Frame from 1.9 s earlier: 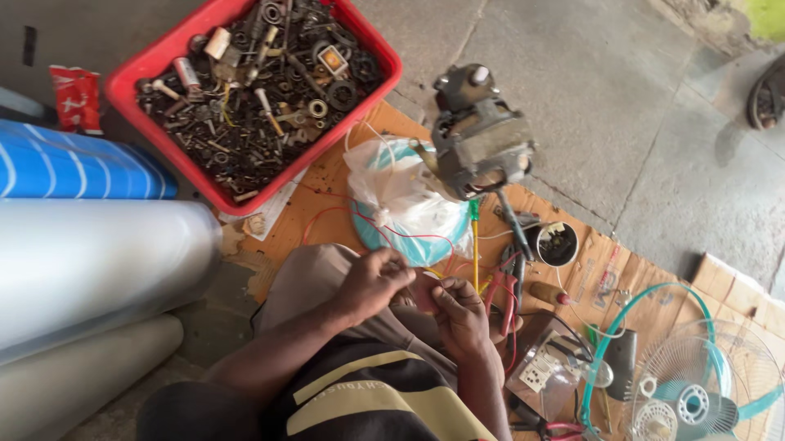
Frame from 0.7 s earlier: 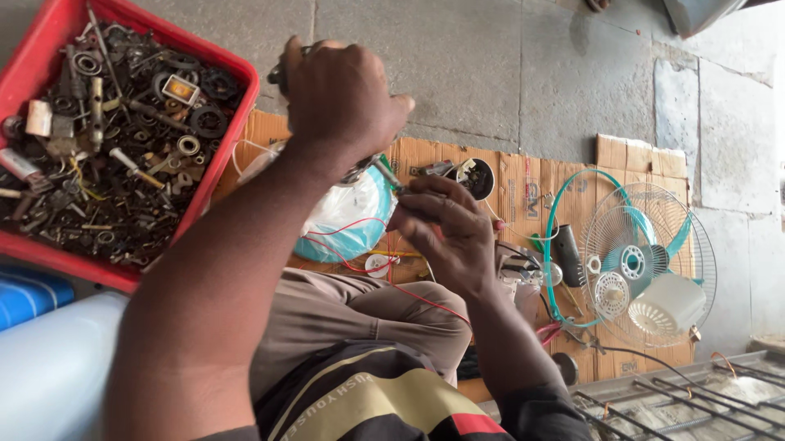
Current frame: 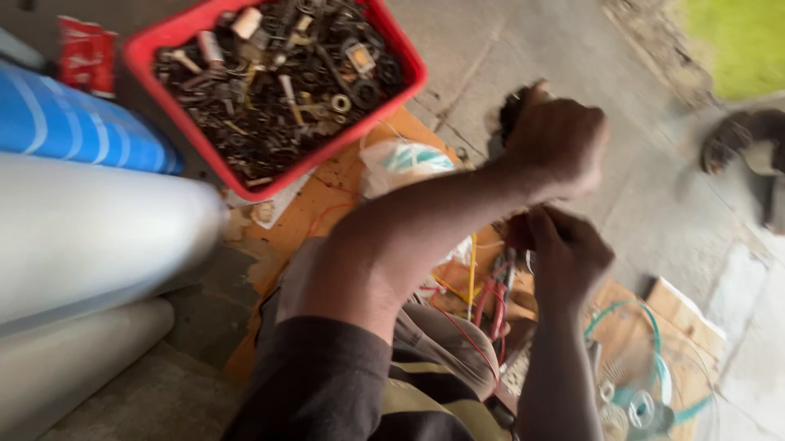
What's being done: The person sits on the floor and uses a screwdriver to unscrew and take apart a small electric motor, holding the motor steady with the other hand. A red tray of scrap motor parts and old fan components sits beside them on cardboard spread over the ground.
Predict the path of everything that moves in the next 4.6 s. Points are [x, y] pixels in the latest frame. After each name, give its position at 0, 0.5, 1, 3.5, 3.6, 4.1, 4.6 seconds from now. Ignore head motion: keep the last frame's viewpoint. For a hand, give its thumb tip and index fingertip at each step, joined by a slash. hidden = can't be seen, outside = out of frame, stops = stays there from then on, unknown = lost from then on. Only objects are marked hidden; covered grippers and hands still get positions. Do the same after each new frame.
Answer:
small electric fan motor: [521, 129] [496, 180] [485, 198] [474, 194] [474, 194] [490, 209] [482, 210]
reddish sandpaper piece: [520, 230] [511, 236] [502, 287] [507, 288] [506, 284] [505, 275] [498, 296]
left hand: [582, 166]/[583, 150] [565, 174]/[561, 163] [559, 181]/[553, 177] unknown
right hand: [539, 216]/[541, 216] [534, 219]/[531, 220] [521, 254]/[513, 262] [528, 265]/[522, 268] [526, 266]/[519, 269] [526, 250]/[520, 254] [520, 263]/[516, 267]

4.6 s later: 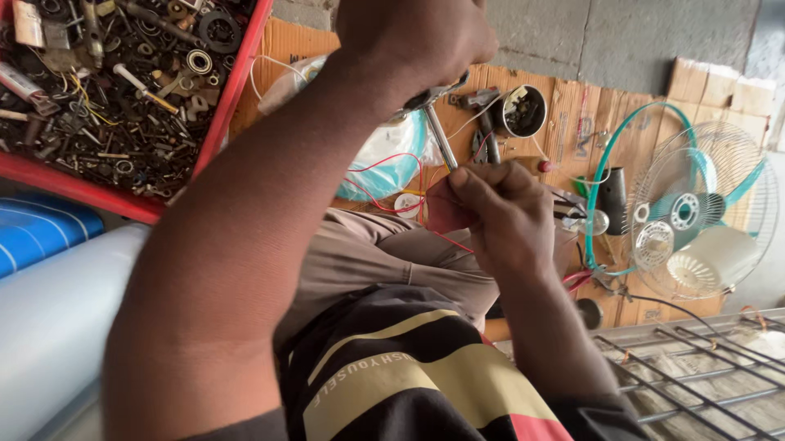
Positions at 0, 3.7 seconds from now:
reddish sandpaper piece: [446, 206] [422, 147]
left hand: [475, 36]/[453, 34] [500, 36]/[459, 25]
right hand: [456, 157]/[455, 162] [443, 127]/[448, 130]

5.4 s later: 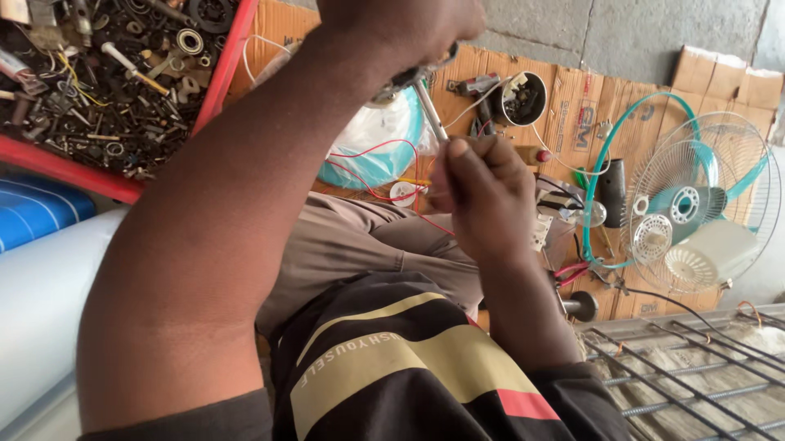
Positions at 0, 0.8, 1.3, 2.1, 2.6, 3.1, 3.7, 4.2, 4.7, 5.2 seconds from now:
small electric fan motor: [407, 78] [388, 70] [339, 56] [323, 48] [335, 67] [368, 61] [374, 73] [385, 82] stops
reddish sandpaper piece: [440, 186] [420, 166] hidden hidden hidden [367, 129] [403, 178] [412, 179] [409, 194] [389, 149]
left hand: [471, 10]/[441, 9] [439, 10]/outside [391, 8]/outside [378, 2]/outside [395, 19]/[369, 0] [421, 15]/outside [436, 24]/[418, 11] [442, 29]/[425, 17] [440, 40]/[427, 26] [441, 33]/[425, 24]
right hand: [465, 151]/[456, 158] [423, 126]/[421, 133] [362, 111]/[365, 111] [361, 121]/[359, 131] [360, 112]/[364, 117] [377, 108]/[389, 116] [415, 145]/[417, 153] [422, 130]/[421, 143] [416, 142]/[416, 154] [405, 113]/[406, 127]

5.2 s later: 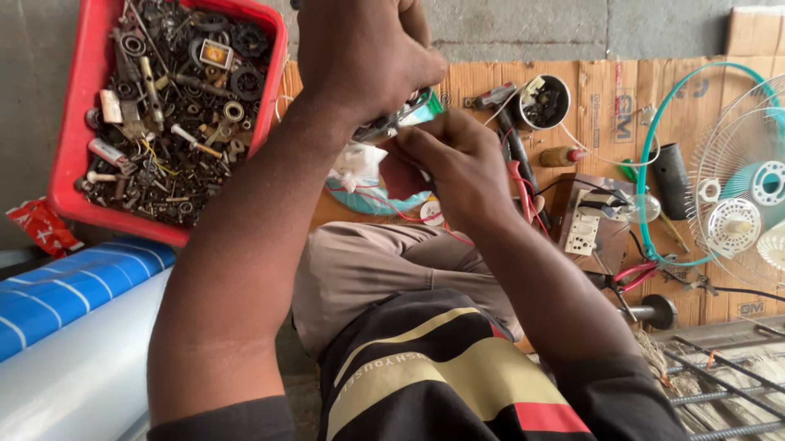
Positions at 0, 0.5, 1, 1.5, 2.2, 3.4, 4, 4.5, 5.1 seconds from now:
small electric fan motor: [388, 120] [384, 117] [381, 112] [382, 97] [382, 84] [362, 102] [383, 56] [386, 92] [388, 89]
reddish sandpaper piece: [401, 174] [402, 169] [410, 201] [410, 185] [410, 171] [375, 159] [279, 159] [202, 159] [202, 159]
left hand: [431, 62]/[412, 58] [433, 60]/[419, 57] [426, 55]/[406, 51] [422, 53]/[409, 40] [429, 44]/[412, 35] [404, 53]/[387, 45] [457, 8]/[414, 15] [447, 7]/[413, 26] [439, 6]/[407, 22]
right hand: [410, 139]/[415, 151] [408, 136]/[414, 149] [422, 173]/[422, 175] [415, 160]/[416, 140] [420, 148]/[419, 139] [385, 124]/[391, 135] [300, 184]/[300, 192] [427, 163]/[434, 154] [423, 105]/[421, 97]

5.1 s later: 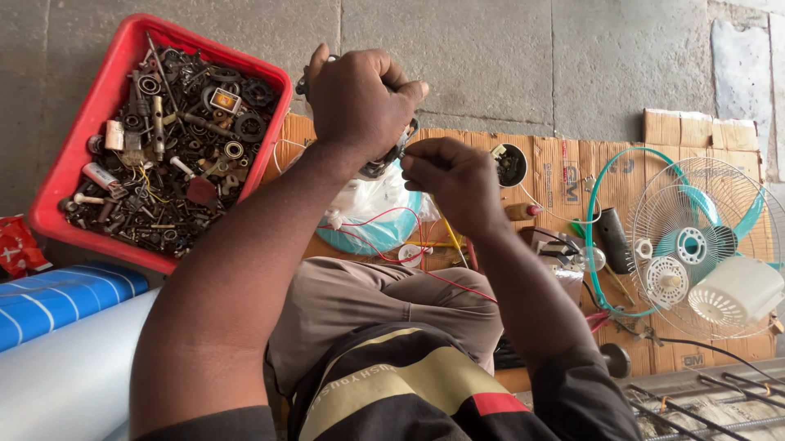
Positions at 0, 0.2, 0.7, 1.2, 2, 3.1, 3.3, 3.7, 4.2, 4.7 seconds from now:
small electric fan motor: [380, 145] [381, 147] [381, 146] [379, 147] [372, 142] [269, 223] [300, 216] [297, 200] [325, 218] [368, 194]
teal and white fan base in plastic wrap: [370, 211] [370, 211] [370, 211] [370, 211] [370, 211] [376, 191] [392, 194] [385, 201] [393, 173] [374, 218]
left hand: [425, 88]/[399, 97] [424, 87]/[399, 98] [421, 86]/[395, 97] [420, 85]/[394, 95] [425, 96]/[398, 99] [283, 252]/[271, 173] [317, 198]/[272, 125] [323, 170]/[259, 106] [338, 219]/[272, 150] [391, 195]/[348, 137]
right hand: [409, 160]/[407, 154] [418, 153]/[411, 158] [427, 168]/[416, 196] [417, 157]/[405, 163] [446, 207]/[430, 156] [303, 231]/[339, 182] [273, 224]/[326, 165] [282, 199]/[299, 166] [347, 249]/[307, 211] [428, 175]/[436, 170]

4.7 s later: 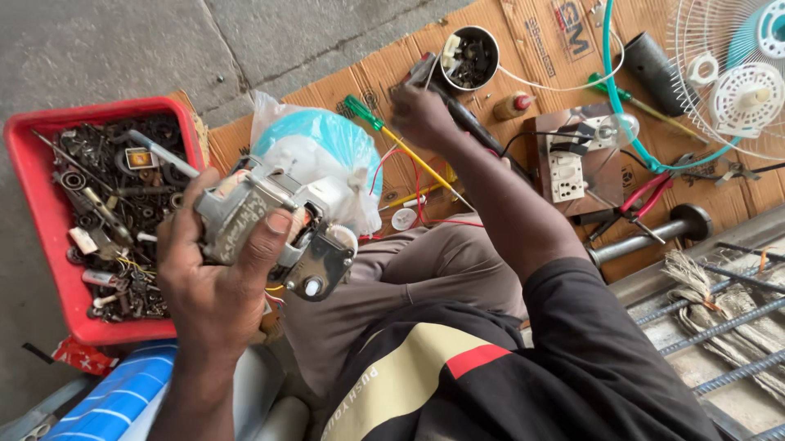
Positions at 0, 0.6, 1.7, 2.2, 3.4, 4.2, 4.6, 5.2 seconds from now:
small electric fan motor: [267, 230] [300, 187] [322, 162] [321, 166] [320, 163] [296, 176] [295, 178] [287, 179]
long yellow screwdriver with green handle: [405, 148] [422, 94] [663, 85] [567, 95] [550, 89] [492, 121] [484, 123] [480, 125]
left hand: [287, 223]/[213, 173] [291, 152]/[251, 128] [307, 87]/[310, 95] [306, 96]/[310, 97] [303, 94]/[307, 108] [278, 110]/[284, 115] [277, 113]/[283, 113] [271, 114]/[279, 120]
right hand: [381, 114]/[390, 100] [412, 115]/[412, 80] outside [716, 87]/outside outside/[776, 82] outside/[780, 123] outside/[775, 121] [780, 118]/[768, 129]

